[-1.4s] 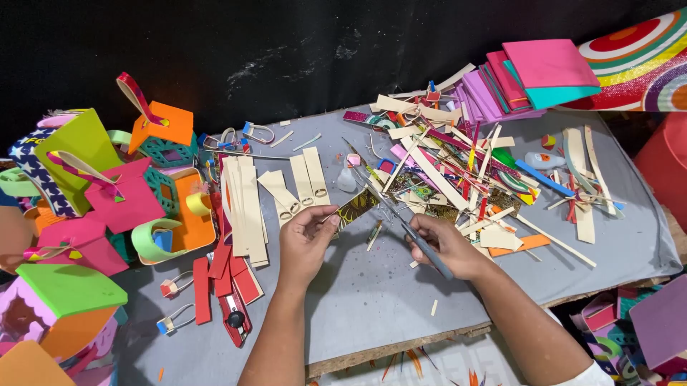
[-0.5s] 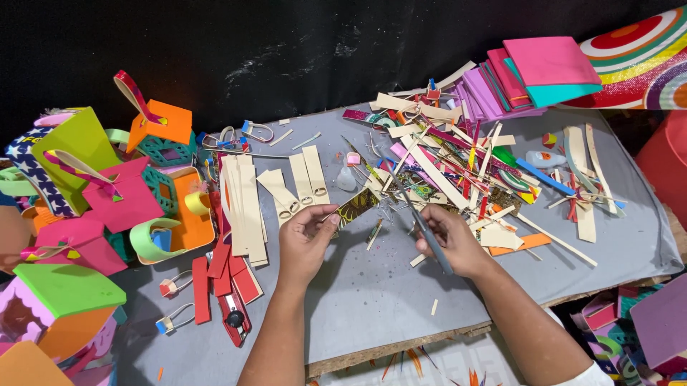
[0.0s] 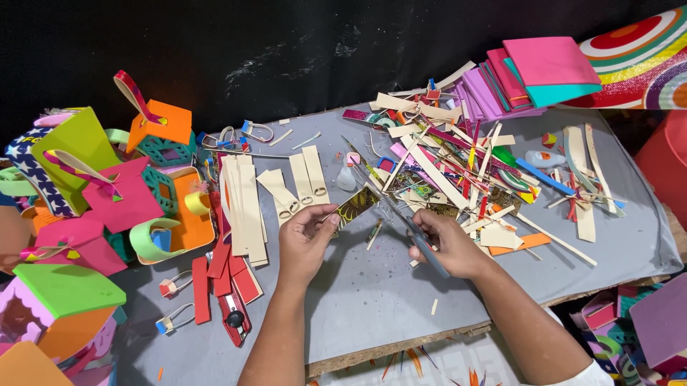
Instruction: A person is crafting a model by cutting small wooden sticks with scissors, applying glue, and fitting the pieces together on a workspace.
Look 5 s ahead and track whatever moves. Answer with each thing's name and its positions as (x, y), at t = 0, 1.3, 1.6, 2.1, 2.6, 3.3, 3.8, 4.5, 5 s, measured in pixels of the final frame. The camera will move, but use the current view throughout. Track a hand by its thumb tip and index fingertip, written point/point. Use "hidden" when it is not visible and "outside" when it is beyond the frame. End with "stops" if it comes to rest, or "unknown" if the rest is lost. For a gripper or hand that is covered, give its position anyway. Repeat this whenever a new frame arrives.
grey scissors with red-lined handles: (410, 227) (410, 225) (448, 182) (464, 177) stops
left hand: (337, 217)/(335, 207) (337, 217)/(335, 207) (336, 216)/(334, 206) (332, 213)/(328, 201) (338, 216)/(333, 205) (338, 221)/(332, 205) (339, 222)/(334, 207) (333, 217)/(329, 203) (318, 215)/(314, 192)
right hand: (403, 250)/(413, 238) (404, 247)/(414, 241) (421, 208)/(448, 189) (465, 201)/(476, 197) (370, 210)/(373, 189) (370, 201)/(373, 190) (372, 200)/(374, 190) (368, 203)/(370, 193) (365, 203)/(366, 195)

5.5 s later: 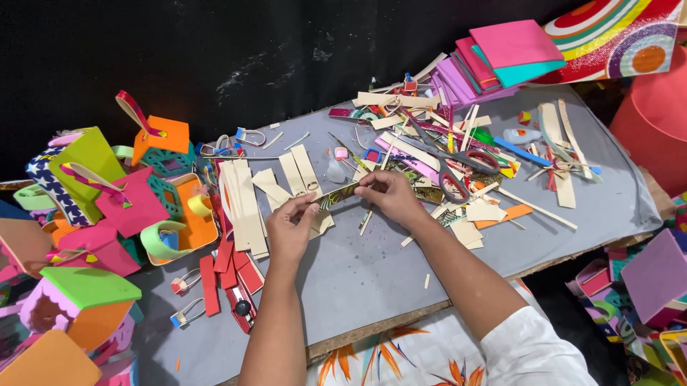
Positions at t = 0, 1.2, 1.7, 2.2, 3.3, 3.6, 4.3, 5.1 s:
cream strip with dark patterned back: (337, 196) (339, 194) (326, 204) (315, 198) (340, 210) stops
small clear glue bottle: (335, 172) (335, 172) (335, 172) (347, 161) (395, 159) stops
left hand: (316, 206)/(315, 193) (316, 207)/(316, 201) (314, 211)/(309, 192) (305, 205)/(303, 184) (330, 210)/(335, 191) stops
right hand: (357, 193)/(356, 187) (361, 190)/(359, 181) (363, 185)/(358, 164) (342, 176)/(345, 161) (397, 157)/(395, 153) stops

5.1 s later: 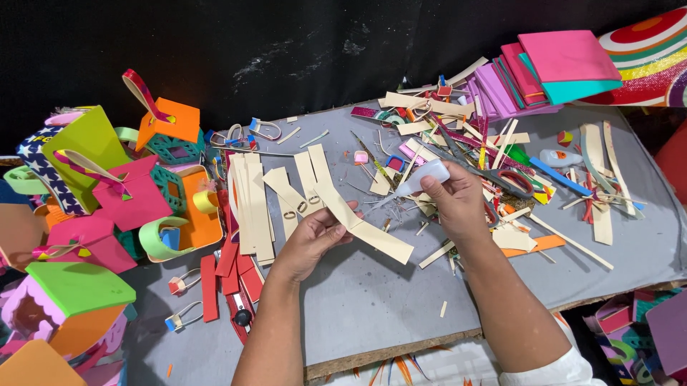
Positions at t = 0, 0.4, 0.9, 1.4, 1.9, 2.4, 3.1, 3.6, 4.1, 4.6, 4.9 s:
cream strip with dark patterned back: (359, 227) (358, 226) (358, 227) (358, 228) (357, 228) (334, 219) (313, 209) (312, 208) (314, 210) (337, 218) (347, 218)
small clear glue bottle: (423, 178) (428, 174) (429, 173) (426, 177) (426, 179) (419, 173) (364, 172) (359, 177) stops
tiny thin trim sliver: hidden hidden hidden hidden hidden hidden hidden hidden hidden (391, 194) (367, 201)
left hand: (349, 225)/(355, 204) (348, 226)/(354, 203) (348, 227)/(356, 205) (348, 227)/(356, 205) (349, 229)/(356, 206) (327, 227)/(331, 204) (307, 215)/(307, 191) (306, 214)/(306, 190) (308, 216)/(307, 192) (331, 223)/(332, 202) (341, 223)/(343, 205)
right hand: (423, 177)/(420, 169) (429, 172)/(427, 166) (430, 173)/(428, 165) (429, 175)/(426, 169) (427, 179)/(425, 171) (410, 179)/(417, 164) (360, 187)/(367, 153) (369, 194)/(377, 164) (389, 234)/(388, 234) (392, 206)/(394, 191) (369, 204)/(368, 193)

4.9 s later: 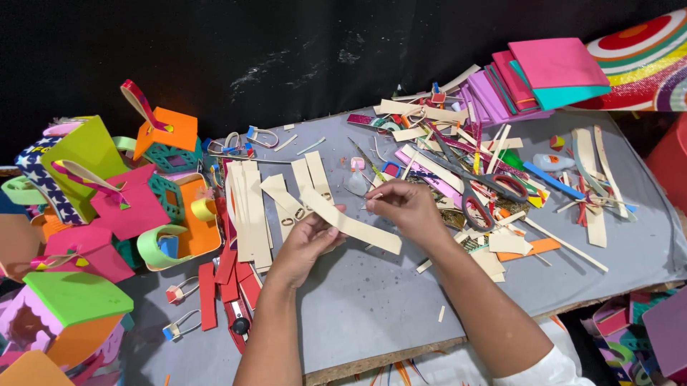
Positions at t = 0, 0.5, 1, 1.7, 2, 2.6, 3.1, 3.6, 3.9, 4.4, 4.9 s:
tiny thin trim sliver: (365, 207) (366, 210) (365, 211) (365, 212) (365, 211) (364, 213) (364, 212) (364, 211) (360, 216) (359, 224) (358, 222)
right hand: (367, 210)/(367, 199) (366, 213)/(365, 206) (360, 217)/(360, 201) (361, 218)/(358, 200) (363, 219)/(357, 201) (361, 219)/(356, 202) (359, 218)/(357, 202) (376, 200)/(364, 200) (371, 210)/(360, 210) (362, 230)/(356, 221) (363, 227)/(358, 223)

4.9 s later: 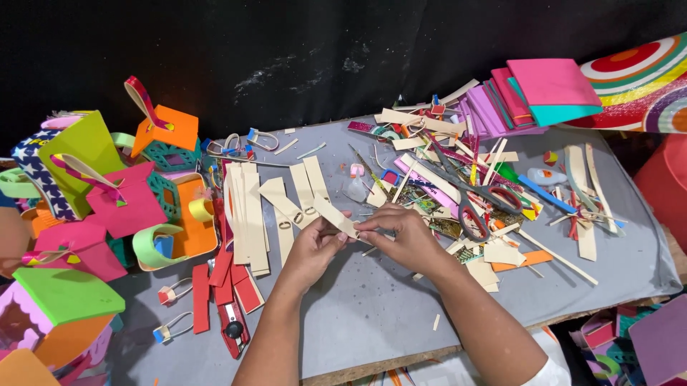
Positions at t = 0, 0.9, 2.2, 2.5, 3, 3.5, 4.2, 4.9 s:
cream strip with dark patterned back: (343, 223) (344, 225) (347, 225) (347, 225) (352, 230) (351, 229) (337, 222) (330, 209)
tiny thin trim sliver: (356, 228) (353, 233) hidden hidden (355, 229) (354, 230) (338, 223) (331, 209)
left hand: (346, 235)/(348, 217) (349, 235)/(351, 219) (346, 238)/(348, 219) (346, 237)/(348, 218) (343, 236)/(346, 218) (346, 236)/(348, 222) (329, 228)/(334, 213) (291, 209)/(286, 192)

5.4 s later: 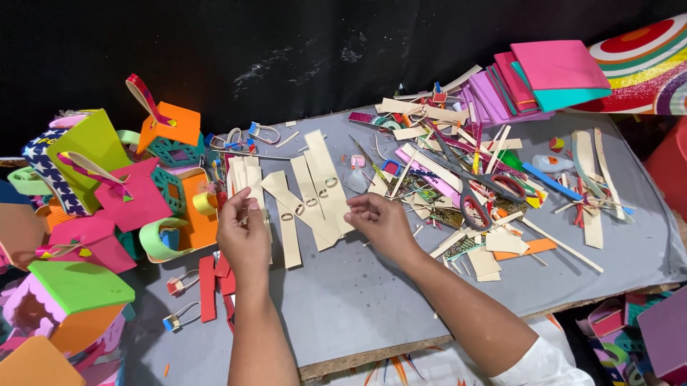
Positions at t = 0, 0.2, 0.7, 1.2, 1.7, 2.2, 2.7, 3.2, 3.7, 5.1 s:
cream strip with small loop: (287, 217) (287, 217) (277, 223) (279, 216) (292, 219) (278, 215) (326, 184) (320, 183) stops
plain cream strip with patterned back: hidden hidden hidden hidden hidden hidden hidden (256, 201) (242, 200) (341, 223)
left hand: (252, 206)/(249, 191) (243, 208)/(240, 191) (278, 232)/(283, 214) (273, 227)/(273, 206) (267, 217)/(268, 200) (279, 221)/(279, 209) (304, 215)/(303, 192) (265, 228)/(248, 215) (236, 219)/(228, 211) (340, 242)/(344, 225)
right hand: (347, 219)/(349, 202) (353, 221)/(351, 205) (347, 223)/(345, 209) (345, 230)/(341, 218) (344, 229)/(340, 217) (325, 261)/(324, 241) (334, 231)/(336, 214) (350, 237)/(348, 218) (340, 230)/(335, 222) (356, 215)/(356, 202)

